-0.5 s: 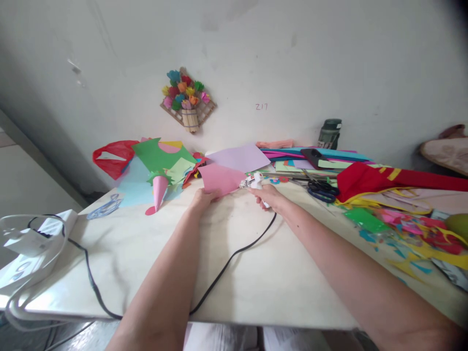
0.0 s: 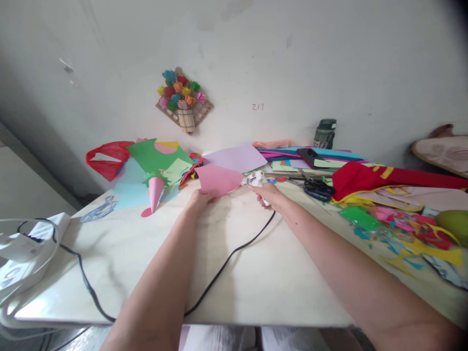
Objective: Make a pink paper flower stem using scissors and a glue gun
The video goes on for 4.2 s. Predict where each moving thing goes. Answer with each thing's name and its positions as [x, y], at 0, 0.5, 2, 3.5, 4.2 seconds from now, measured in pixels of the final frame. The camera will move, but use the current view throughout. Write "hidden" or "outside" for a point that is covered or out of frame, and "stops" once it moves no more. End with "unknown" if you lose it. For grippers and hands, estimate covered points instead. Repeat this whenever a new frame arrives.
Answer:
white hot glue gun: [257, 180] [263, 177] [265, 177] [263, 178] [258, 179]

